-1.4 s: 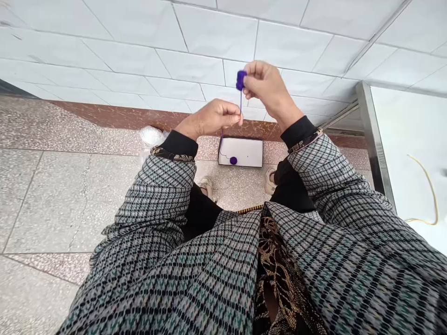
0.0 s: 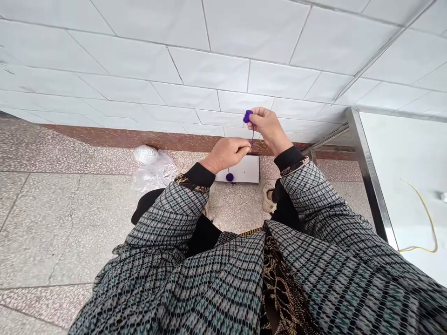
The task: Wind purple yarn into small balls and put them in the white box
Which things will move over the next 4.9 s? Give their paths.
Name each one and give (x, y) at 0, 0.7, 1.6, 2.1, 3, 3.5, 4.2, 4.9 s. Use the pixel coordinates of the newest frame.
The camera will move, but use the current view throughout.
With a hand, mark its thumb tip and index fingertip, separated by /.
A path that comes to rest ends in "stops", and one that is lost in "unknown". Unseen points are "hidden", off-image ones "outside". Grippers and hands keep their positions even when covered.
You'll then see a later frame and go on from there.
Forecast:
small purple yarn ball: (248, 116) (242, 117) (240, 142) (240, 144) (242, 133) (246, 119) (243, 147) (277, 112)
left hand: (249, 149)/(247, 156) (242, 128)/(251, 130) (235, 137)/(232, 143) (232, 136)/(230, 143) (233, 135)/(231, 142) (235, 142)/(235, 148) (240, 144)/(236, 151) (243, 144)/(242, 150)
right hand: (239, 111)/(252, 113) (238, 116)/(244, 116) (239, 140)/(242, 134) (238, 142)/(243, 137) (238, 133)/(240, 130) (238, 123)/(243, 121) (239, 142)/(242, 138) (257, 115)/(267, 107)

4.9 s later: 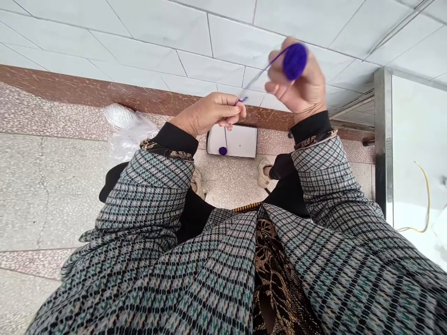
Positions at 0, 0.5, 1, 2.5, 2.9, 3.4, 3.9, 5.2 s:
small purple yarn ball: (295, 61) (250, 82) (245, 87) (241, 80) (241, 63) (239, 73) (239, 80) (243, 67)
right hand: (266, 64)/(282, 53) (238, 79)/(252, 78) (243, 94)/(245, 90) (236, 86)/(239, 81) (238, 72)/(242, 66) (234, 80)/(241, 72) (237, 81)/(240, 74) (235, 69)/(239, 61)

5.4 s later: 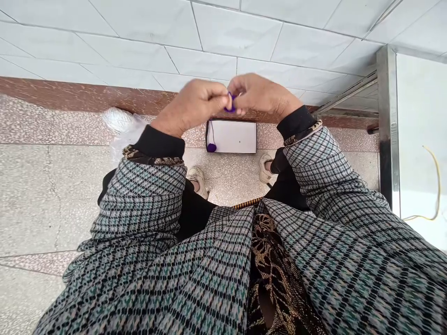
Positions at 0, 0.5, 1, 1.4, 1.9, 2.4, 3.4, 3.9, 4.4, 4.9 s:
small purple yarn ball: (230, 102) (230, 93) (237, 85) (232, 63) (233, 89) (231, 104) (237, 84) (237, 75) (235, 82) (235, 81)
left hand: (226, 104)/(226, 112) (227, 97)/(225, 107) (233, 93)/(226, 102) (238, 109)/(235, 117) (232, 105)/(228, 113) (225, 99)/(225, 108) (239, 112)/(236, 120) (235, 110)/(234, 119) (239, 112)/(236, 120) (240, 117)/(237, 124)
right hand: (226, 102)/(230, 97) (227, 91)/(226, 86) (240, 85)/(237, 76) (228, 69)/(237, 60) (231, 91)/(235, 81) (233, 105)/(230, 96) (233, 88)/(238, 79) (233, 82)/(239, 73) (232, 87)/(232, 73) (225, 85)/(237, 78)

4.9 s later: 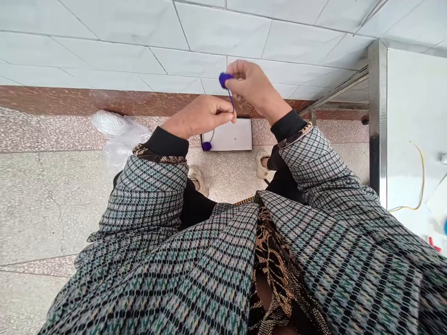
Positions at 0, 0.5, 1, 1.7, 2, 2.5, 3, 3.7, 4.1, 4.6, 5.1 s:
small purple yarn ball: (226, 80) (226, 66) (229, 58) (225, 99) (218, 92) (221, 69) (218, 86) (228, 80) (217, 94) (229, 93) (218, 85)
left hand: (232, 117)/(230, 124) (228, 116)/(227, 123) (247, 121)/(241, 116) (222, 111)/(222, 118) (212, 97)/(211, 104) (214, 102)/(215, 110) unknown
right hand: (216, 84)/(227, 77) (218, 72)/(229, 66) (221, 63)/(231, 59) (220, 102)/(223, 94) (215, 97)/(216, 91) (218, 83)/(217, 75) (218, 97)/(219, 86) (227, 88)/(229, 80) (219, 100)/(215, 93) (228, 97)/(228, 90) (218, 88)/(219, 83)

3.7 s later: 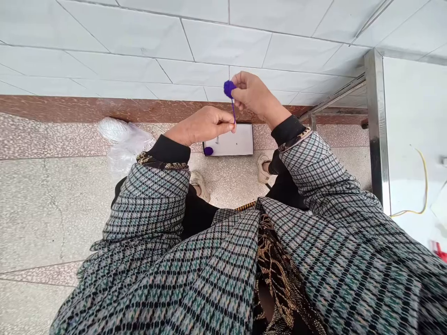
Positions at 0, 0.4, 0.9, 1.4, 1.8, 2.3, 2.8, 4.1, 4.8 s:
small purple yarn ball: (230, 88) (219, 102) (230, 101) (220, 94) (225, 93) (227, 104) (219, 101) (227, 109) (231, 95)
left hand: (232, 125)/(230, 131) (217, 97)/(212, 109) (227, 112)/(228, 119) (223, 105)/(218, 111) (220, 103)/(218, 105) (229, 109)/(219, 107) (230, 111)/(216, 99) unknown
right hand: (229, 96)/(230, 89) (221, 108)/(217, 101) (230, 104)/(230, 97) (220, 96)/(221, 91) (219, 95)/(222, 92) (220, 110)/(221, 106) (207, 104)/(216, 101) (218, 105)/(227, 104) (223, 88)/(231, 93)

